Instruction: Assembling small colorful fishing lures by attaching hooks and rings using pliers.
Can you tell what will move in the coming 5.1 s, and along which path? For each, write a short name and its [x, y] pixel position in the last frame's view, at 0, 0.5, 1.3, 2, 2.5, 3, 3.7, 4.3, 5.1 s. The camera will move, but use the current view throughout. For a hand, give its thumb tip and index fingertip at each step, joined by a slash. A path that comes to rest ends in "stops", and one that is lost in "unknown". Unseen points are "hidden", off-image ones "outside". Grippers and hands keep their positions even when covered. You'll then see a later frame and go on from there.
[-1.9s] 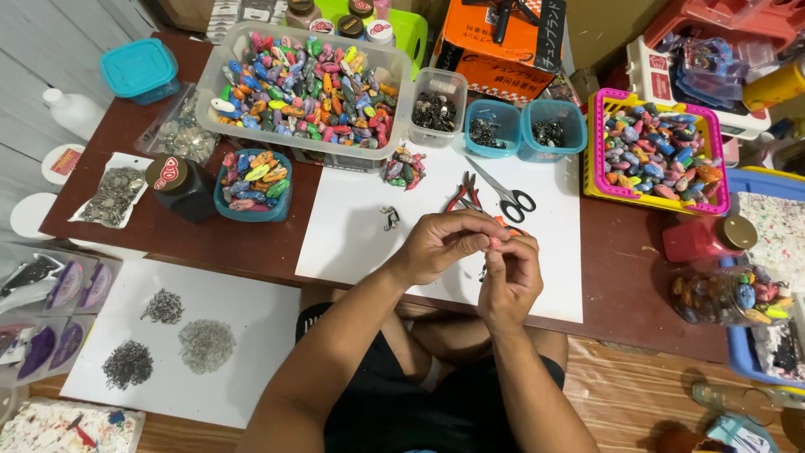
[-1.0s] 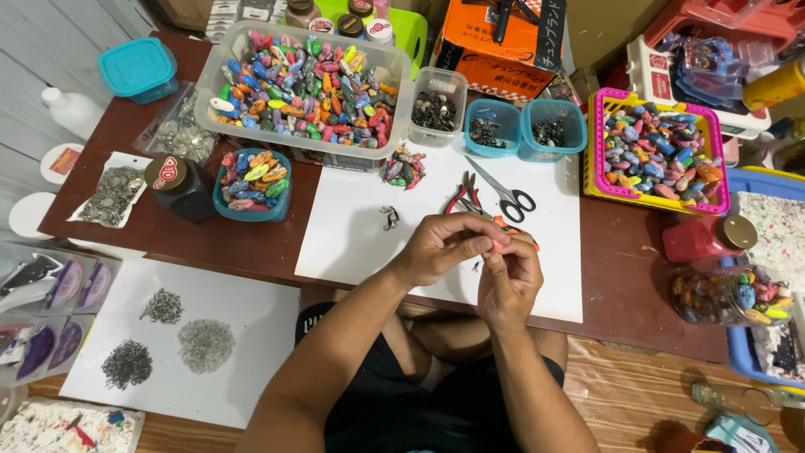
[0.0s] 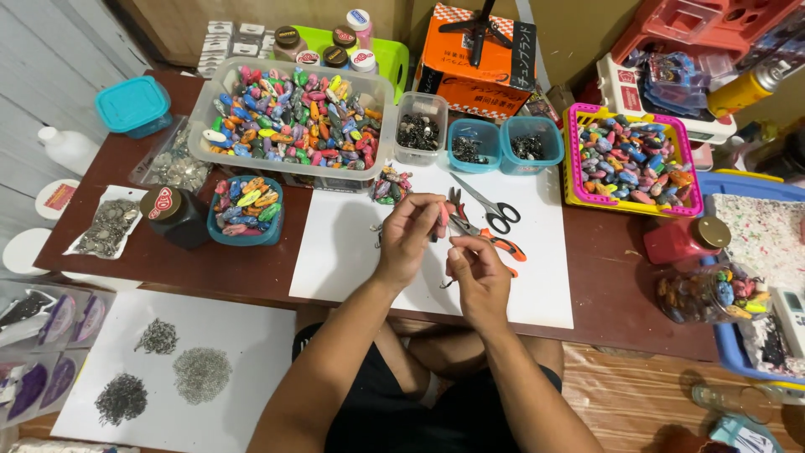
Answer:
small pink fishing lure body: [443, 216] [454, 220] [457, 224] [477, 229] [463, 224] [455, 223] [464, 230] [459, 231] [452, 231]
metal hook with small spinner: [448, 283] [447, 290] [449, 288] [443, 275] [446, 276] [456, 281] [455, 283] [454, 264] [449, 270]
left hand: [433, 210]/[443, 202] [462, 234]/[453, 209] [461, 239]/[450, 215] [474, 247]/[462, 218] [466, 236]/[457, 217] [449, 220]/[452, 213] [454, 228]/[463, 220] [454, 231]/[456, 220] [459, 241]/[451, 224]
right hand: [452, 254]/[452, 243] [448, 255]/[453, 248] [454, 255]/[454, 242] [477, 253]/[468, 230] [467, 249]/[465, 242] [457, 250]/[457, 247] [461, 249]/[462, 245] [458, 248]/[459, 244] [454, 244]/[455, 237]

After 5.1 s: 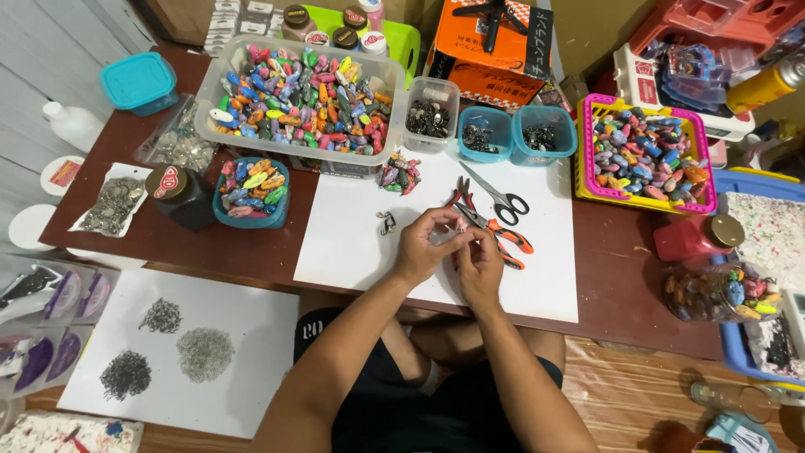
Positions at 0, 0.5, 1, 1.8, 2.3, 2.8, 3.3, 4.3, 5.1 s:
small pink fishing lure body: [460, 226] [461, 227] [458, 225] [440, 211] [435, 206] [443, 211] stops
left hand: [467, 238]/[459, 219] [468, 239]/[455, 217] [461, 233]/[456, 217] [437, 212]/[434, 200] [424, 204]/[432, 193] [431, 208]/[442, 199] [433, 209]/[446, 200] stops

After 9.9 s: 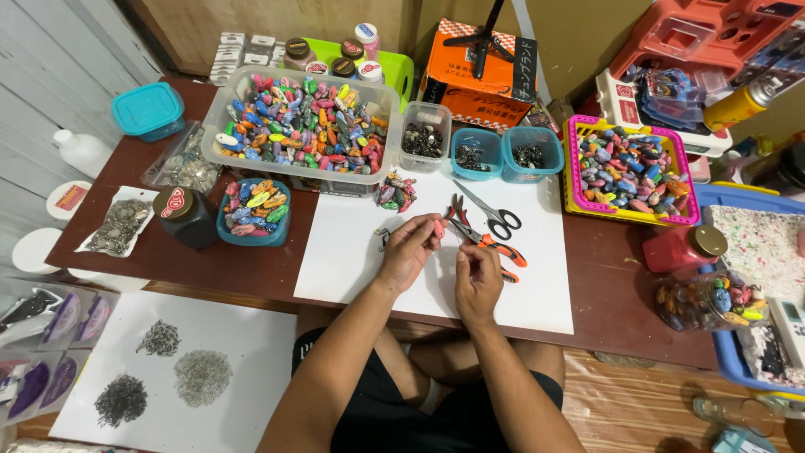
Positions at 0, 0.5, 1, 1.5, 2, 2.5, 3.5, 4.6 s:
small pink fishing lure body: [439, 229] [442, 231] [450, 228] [455, 226] [456, 224] [460, 230] [471, 243] [478, 251]
left hand: [428, 224]/[440, 217] [432, 227]/[443, 220] [438, 223]/[451, 215] [442, 223]/[457, 213] [441, 219]/[456, 209] [447, 225]/[463, 216] [460, 239]/[474, 234] [466, 250]/[480, 243]
right hand: [460, 253]/[462, 249] [470, 250]/[473, 246] [477, 252]/[481, 245] [480, 252]/[483, 245] [471, 260]/[475, 251] [470, 261]/[473, 251] [476, 261]/[477, 256] [476, 261]/[480, 257]

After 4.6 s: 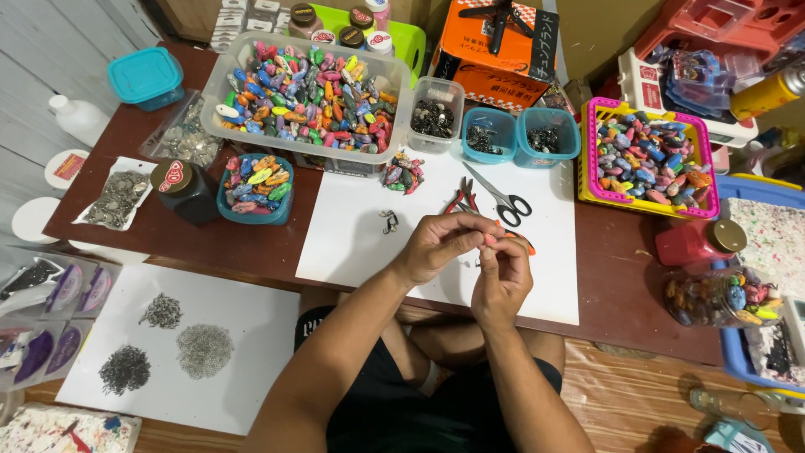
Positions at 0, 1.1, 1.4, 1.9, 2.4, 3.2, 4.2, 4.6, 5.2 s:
small pink fishing lure body: [489, 239] [490, 239] [474, 210] [475, 216] [476, 209] [479, 234] [460, 232] [462, 236] [454, 245]
metal hook with small spinner: [472, 264] [470, 270] [468, 278] [459, 275] [462, 266] hidden hidden hidden hidden
left hand: [477, 238]/[492, 232] [478, 236]/[489, 230] [471, 210]/[472, 200] [484, 225]/[472, 205] [479, 219]/[473, 202] [479, 240]/[483, 227] [470, 237]/[466, 217] [467, 244]/[466, 225] [459, 254]/[459, 241]
right hand: [486, 250]/[490, 246] [487, 251]/[491, 245] [472, 243]/[478, 233] [469, 244]/[474, 238] [469, 244]/[475, 237] [488, 237]/[491, 230] [526, 229]/[534, 220] [482, 242]/[484, 220] [472, 250]/[475, 244]

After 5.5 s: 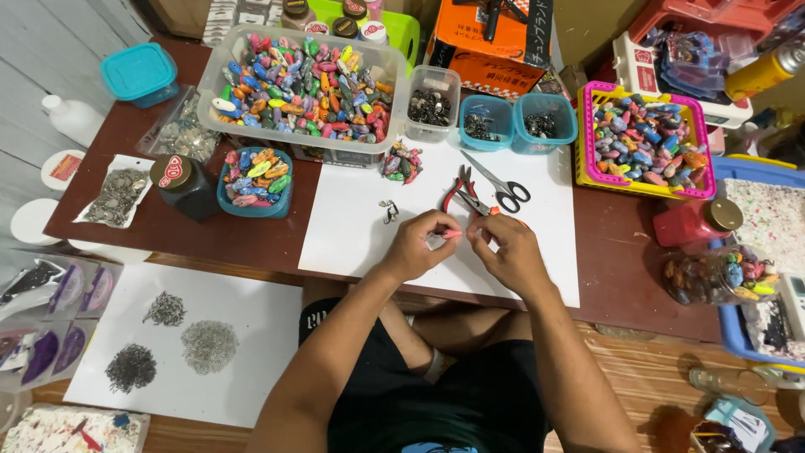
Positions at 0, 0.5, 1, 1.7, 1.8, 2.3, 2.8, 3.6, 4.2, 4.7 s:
small pink fishing lure body: [450, 234] [449, 235] [450, 237] [448, 235] [448, 235] [456, 230] [469, 228] stops

